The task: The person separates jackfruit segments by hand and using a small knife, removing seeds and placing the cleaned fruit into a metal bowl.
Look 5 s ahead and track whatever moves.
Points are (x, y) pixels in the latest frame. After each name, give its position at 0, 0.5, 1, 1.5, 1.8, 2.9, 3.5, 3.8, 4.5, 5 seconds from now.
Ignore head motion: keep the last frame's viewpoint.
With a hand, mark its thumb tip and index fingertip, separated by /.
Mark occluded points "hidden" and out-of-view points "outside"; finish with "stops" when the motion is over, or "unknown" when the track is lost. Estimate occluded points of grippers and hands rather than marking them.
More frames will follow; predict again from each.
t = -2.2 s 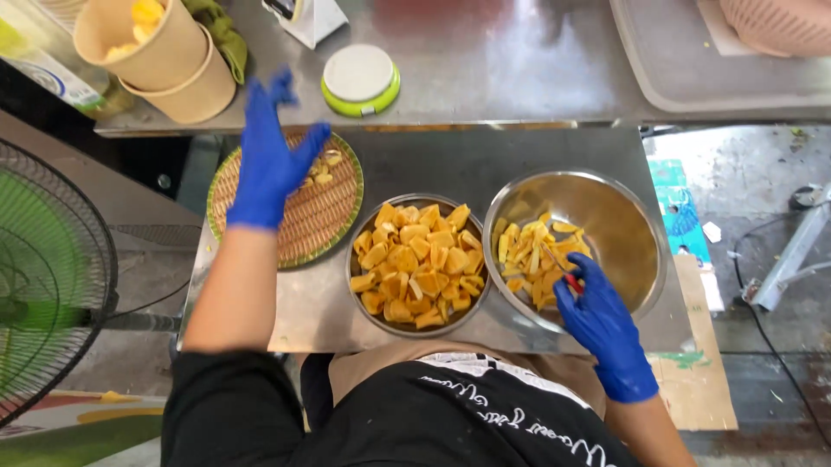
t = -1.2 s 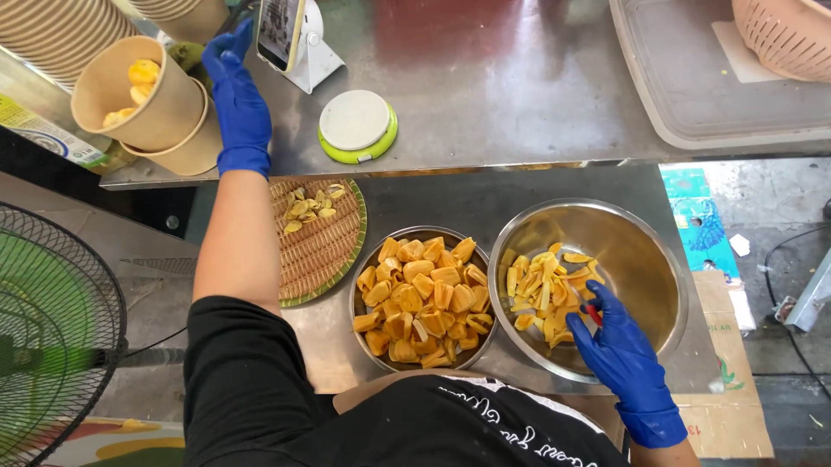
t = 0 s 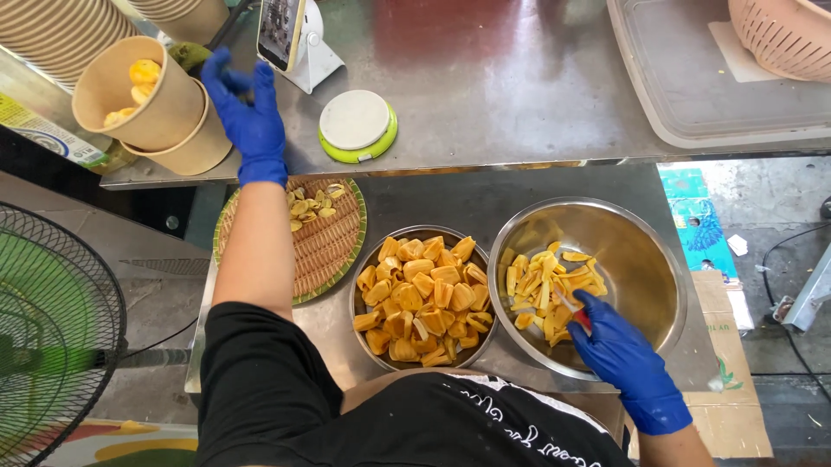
small red-handled knife: (579, 314) (580, 304) (581, 293) (582, 280) stops
left hand: (269, 71)/(226, 55) (319, 81)/(250, 35) (273, 58)/(252, 46) (281, 76)/(256, 49) (269, 59)/(249, 29) (293, 73)/(266, 46) (290, 74)/(270, 33) (308, 74)/(280, 36) (308, 75)/(278, 31) (288, 70)/(232, 35)
right hand: (571, 325)/(580, 294) (498, 264)/(486, 242) (291, 140)/(269, 117) (256, 82)/(258, 76) (250, 70)/(248, 50) (249, 72)/(256, 60) (245, 61)/(263, 39) (239, 17)/outside (253, 69)/(252, 59) (229, 106)/(226, 88)

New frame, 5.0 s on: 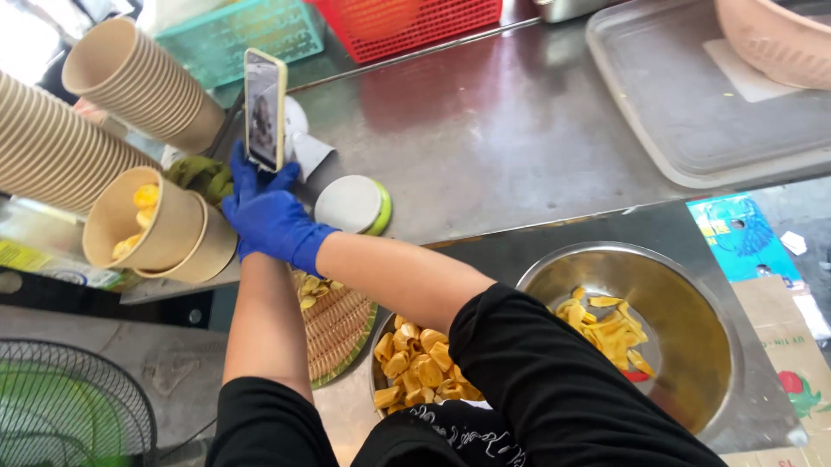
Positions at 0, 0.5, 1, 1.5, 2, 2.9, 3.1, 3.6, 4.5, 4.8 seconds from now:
left hand: (298, 164)/(242, 142) (290, 161)/(238, 136) (289, 140)/(249, 122) (293, 143)/(249, 125) (294, 147)/(251, 129) (296, 147)/(250, 132) (297, 148)/(251, 132) (295, 150)/(250, 135) (288, 150)/(259, 127) (244, 168)/(256, 137)
right hand: (246, 200)/(242, 183) (266, 192)/(244, 164) (259, 121)/(254, 102) (252, 134)/(252, 125) (241, 111)/(238, 100) (244, 135)/(246, 132) (244, 133)/(249, 122) (245, 131)/(241, 118) (249, 186)/(251, 151) (253, 192)/(253, 142)

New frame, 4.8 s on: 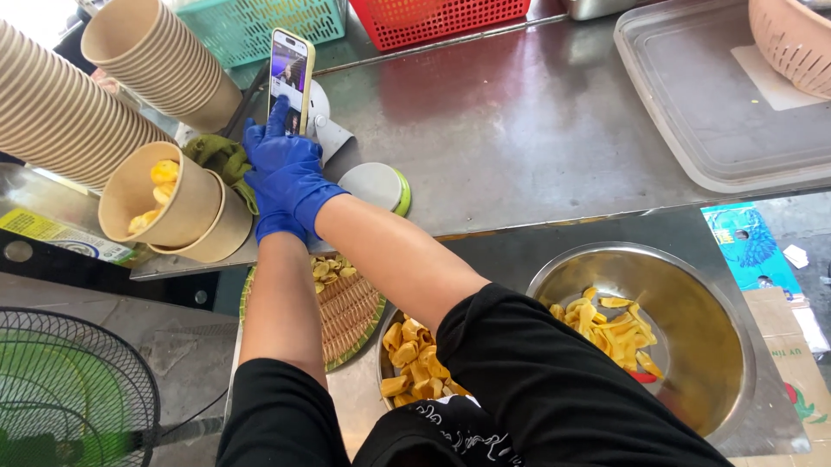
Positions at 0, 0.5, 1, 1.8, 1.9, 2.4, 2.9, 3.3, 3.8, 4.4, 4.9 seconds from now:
small red-handled knife: (638, 376) (638, 376) (638, 376) (638, 376) (638, 376) (597, 355) (660, 392) (633, 397) (596, 404) hidden hidden
yellow jackfruit segment: hidden hidden hidden hidden hidden hidden hidden hidden (543, 345) (598, 377) (596, 349)
left hand: (244, 146)/(257, 114) (305, 130)/(262, 99) (284, 123)/(257, 100) (292, 174)/(234, 149) (298, 195)/(242, 171) (387, 377)/(348, 335) (395, 348)/(378, 323) (496, 349)/(487, 333) (547, 357)/(541, 329) (600, 383)/(598, 371) (593, 361)/(583, 332)
right hand: (253, 172)/(254, 119) (248, 166)/(256, 124) (249, 166)/(245, 116) (648, 390)/(663, 349) (663, 390)/(677, 358) (615, 368)/(608, 355) (636, 396)/(655, 352) (651, 408)/(637, 380) (611, 416)/(595, 369) (622, 359)/(615, 327) (621, 379)/(615, 337)

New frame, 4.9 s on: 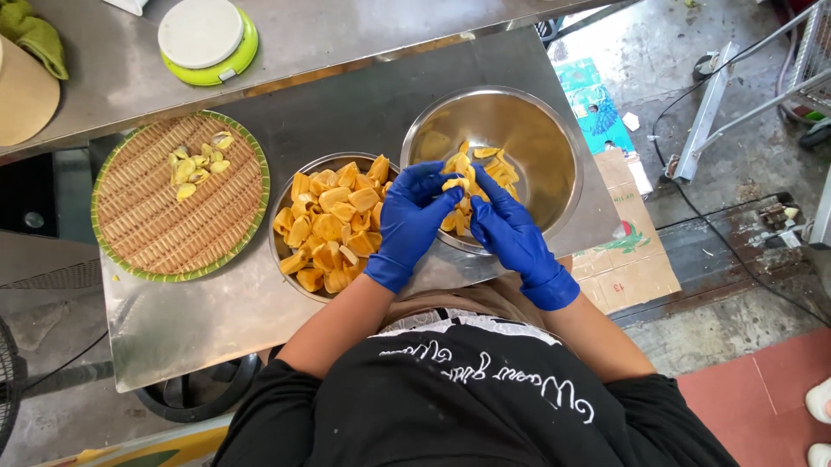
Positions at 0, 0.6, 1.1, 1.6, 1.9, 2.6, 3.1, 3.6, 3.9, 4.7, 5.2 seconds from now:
small red-handled knife: hidden hidden hidden (489, 200) (473, 204) (494, 198) (508, 194) (505, 205) (471, 197) hidden hidden
yellow jackfruit segment: hidden hidden hidden hidden hidden hidden hidden (267, 149) (427, 180) (461, 186) (465, 186)
left hand: (455, 194)/(445, 170) (452, 198)/(447, 183) (459, 195)/(436, 163) (462, 191)/(442, 179) (451, 194)/(431, 186) (464, 186)/(452, 161) (300, 159)/(293, 155) (265, 150)/(257, 135) (407, 181)/(415, 154) (467, 189)/(456, 180) (463, 190)/(458, 173)
right hand: (478, 205)/(474, 172) (490, 187)/(486, 168) (481, 202)/(470, 175) (491, 189)/(479, 167) (477, 193)/(462, 173) (497, 188)/(502, 163) (491, 197)/(499, 164) (474, 204)/(480, 177) (443, 201)/(445, 173) (488, 210)/(489, 169) (494, 178)/(494, 154)

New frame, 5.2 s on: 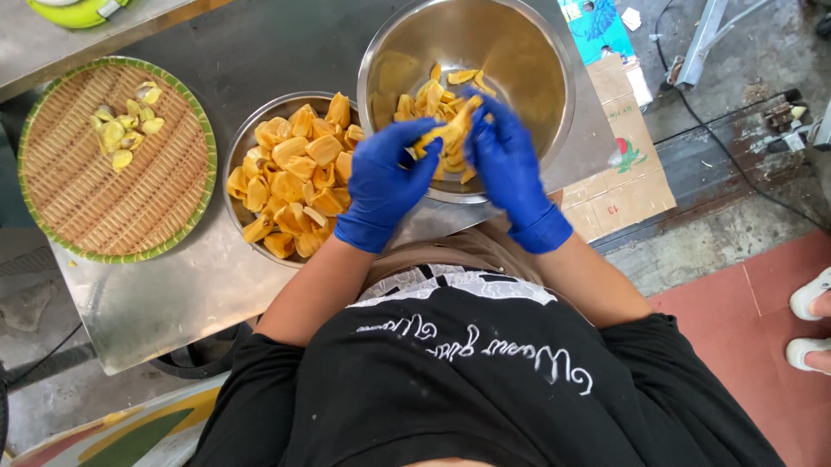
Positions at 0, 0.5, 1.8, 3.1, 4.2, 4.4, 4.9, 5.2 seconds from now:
yellow jackfruit segment: (441, 134) (427, 120) (427, 109) (432, 114) hidden hidden hidden hidden
yellow jackfruit segment: hidden hidden hidden hidden (286, 130) (380, 128) (407, 140) (411, 144)
left hand: (438, 140)/(430, 120) (429, 126)/(421, 110) (428, 123)/(423, 109) (433, 123)/(393, 78) (279, 131)/(276, 124) (382, 137)/(378, 131) (415, 146)/(406, 145) (420, 148)/(412, 138)
right hand: (475, 120)/(473, 92) (452, 148)/(449, 107) (444, 125)/(434, 98) (468, 105)/(464, 92) (460, 145)/(451, 116) (426, 166)/(416, 120) (427, 154)/(419, 124) (466, 103)/(461, 94)

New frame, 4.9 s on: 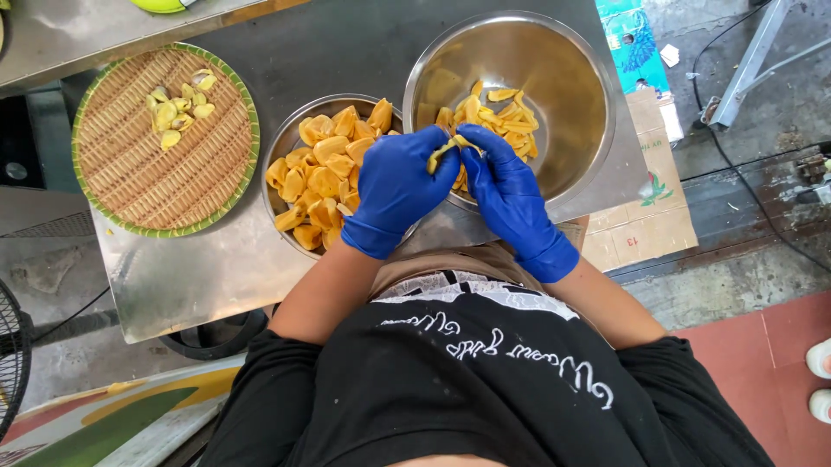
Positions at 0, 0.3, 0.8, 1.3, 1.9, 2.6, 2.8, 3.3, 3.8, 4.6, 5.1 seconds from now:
yellow jackfruit segment: (449, 145) (454, 149) (452, 143) (463, 148) (457, 134) (463, 140) (463, 139) (455, 134) (465, 135) hidden hidden
left hand: (457, 152)/(447, 150) (462, 154)/(456, 143) (463, 150)/(453, 145) (467, 160)/(474, 138) (459, 150)/(452, 128) (469, 148)/(466, 133) (470, 152)/(467, 134) (456, 142)/(456, 120) (469, 146)/(472, 126) (361, 153)/(370, 134) (401, 142)/(394, 110)
right hand: (466, 161)/(462, 131) (509, 116)/(504, 107) (475, 157)/(467, 130) (518, 115)/(516, 96) (480, 156)/(471, 128) (487, 153)/(483, 124) (480, 155)/(470, 129) (500, 137)/(504, 107) (475, 146)/(473, 129) (538, 126)/(541, 110) (499, 156)/(491, 125)

